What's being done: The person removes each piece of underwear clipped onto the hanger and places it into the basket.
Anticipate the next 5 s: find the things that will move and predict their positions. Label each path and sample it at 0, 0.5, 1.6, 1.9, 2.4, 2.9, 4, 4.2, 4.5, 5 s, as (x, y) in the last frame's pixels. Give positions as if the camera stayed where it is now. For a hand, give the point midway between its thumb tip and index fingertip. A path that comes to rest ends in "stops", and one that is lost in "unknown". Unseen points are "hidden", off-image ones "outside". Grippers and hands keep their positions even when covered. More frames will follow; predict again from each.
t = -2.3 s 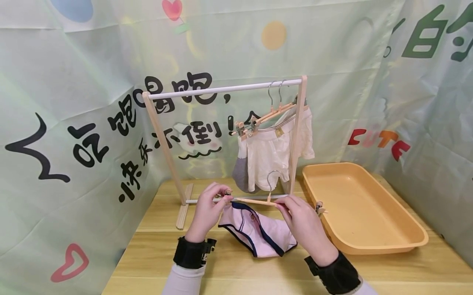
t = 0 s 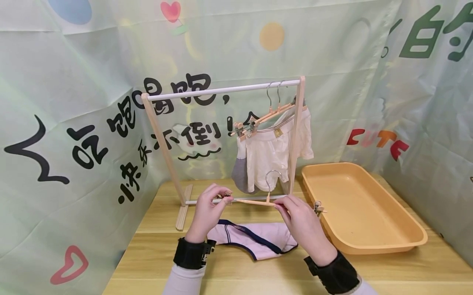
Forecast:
wooden clip hanger: (267, 203) (267, 203) (269, 203) (269, 203) (269, 202) (267, 200) (259, 187) (256, 182) (249, 175) (238, 168)
left hand: (236, 197) (237, 197) (238, 198) (238, 198) (238, 198) (236, 195) (225, 188) (221, 186) (215, 184) (204, 182)

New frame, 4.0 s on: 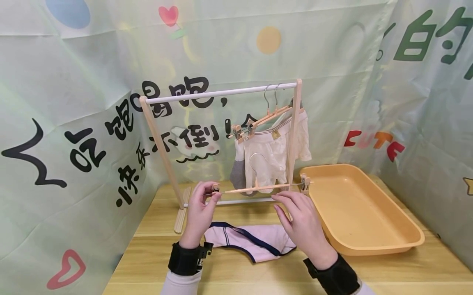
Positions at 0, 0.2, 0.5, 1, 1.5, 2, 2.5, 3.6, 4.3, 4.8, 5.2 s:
wooden clip hanger: (257, 188) (254, 184) (247, 177) (237, 169) (223, 162) (208, 156) (201, 155) stops
left hand: (223, 190) (219, 188) (213, 186) (203, 184) (190, 184) (177, 183) (172, 184) stops

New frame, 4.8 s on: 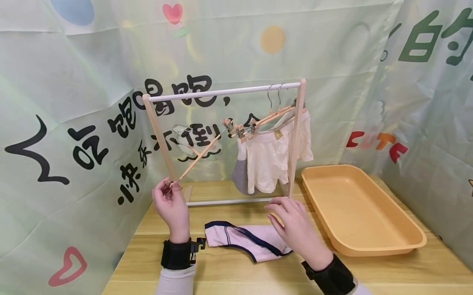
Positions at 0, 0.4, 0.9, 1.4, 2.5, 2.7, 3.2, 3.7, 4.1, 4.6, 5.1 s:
pink underwear with navy trim: (253, 241) (253, 241) (253, 241) (253, 241) (253, 241) (253, 241) (238, 232) (236, 233) (235, 232) (240, 233) (240, 229)
right hand: (271, 215) (263, 220) (258, 226) (256, 232) (245, 249) (244, 251) (245, 251) (246, 249) (249, 246) (254, 241) (255, 234)

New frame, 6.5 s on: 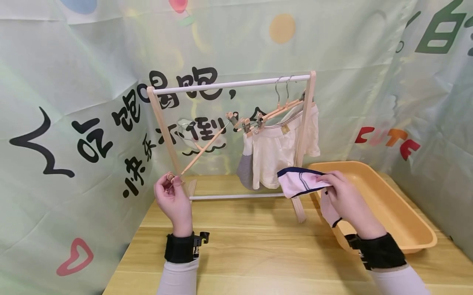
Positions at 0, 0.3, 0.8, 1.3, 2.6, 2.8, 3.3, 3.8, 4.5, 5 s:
pink underwear with navy trim: (310, 185) (331, 178) (347, 176) (355, 190) (354, 214) (352, 217) (361, 220) stops
right hand: (328, 184) (348, 175) (367, 175) (370, 190) (363, 216) (363, 216) (355, 209) (338, 197) (310, 193) (305, 194)

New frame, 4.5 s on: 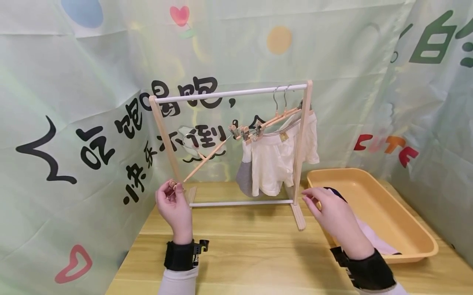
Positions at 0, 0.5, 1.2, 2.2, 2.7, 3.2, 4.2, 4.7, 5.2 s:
wooden clip hanger: (206, 159) (207, 160) (207, 160) (204, 158) (191, 143) (188, 127) (188, 124) (186, 127) (181, 128)
left hand: (179, 182) (179, 182) (181, 182) (176, 176) (165, 157) (160, 141) (160, 132) (159, 136) (155, 138)
right hand: (308, 198) (303, 200) (300, 204) (298, 206) (297, 207) stops

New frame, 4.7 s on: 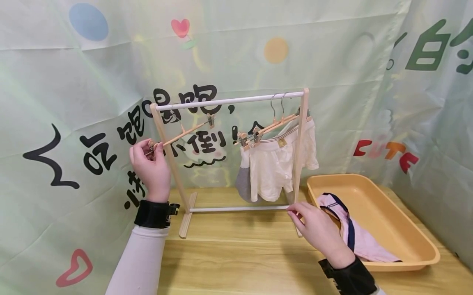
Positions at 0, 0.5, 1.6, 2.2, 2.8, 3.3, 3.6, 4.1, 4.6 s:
left hand: (159, 141) (155, 144) (154, 144) (155, 144) (202, 153) (227, 161) (235, 164) (240, 150) (244, 136)
right hand: (292, 214) (292, 214) (290, 216) (290, 216) (289, 217) (288, 218) (288, 218) (286, 219) (284, 221)

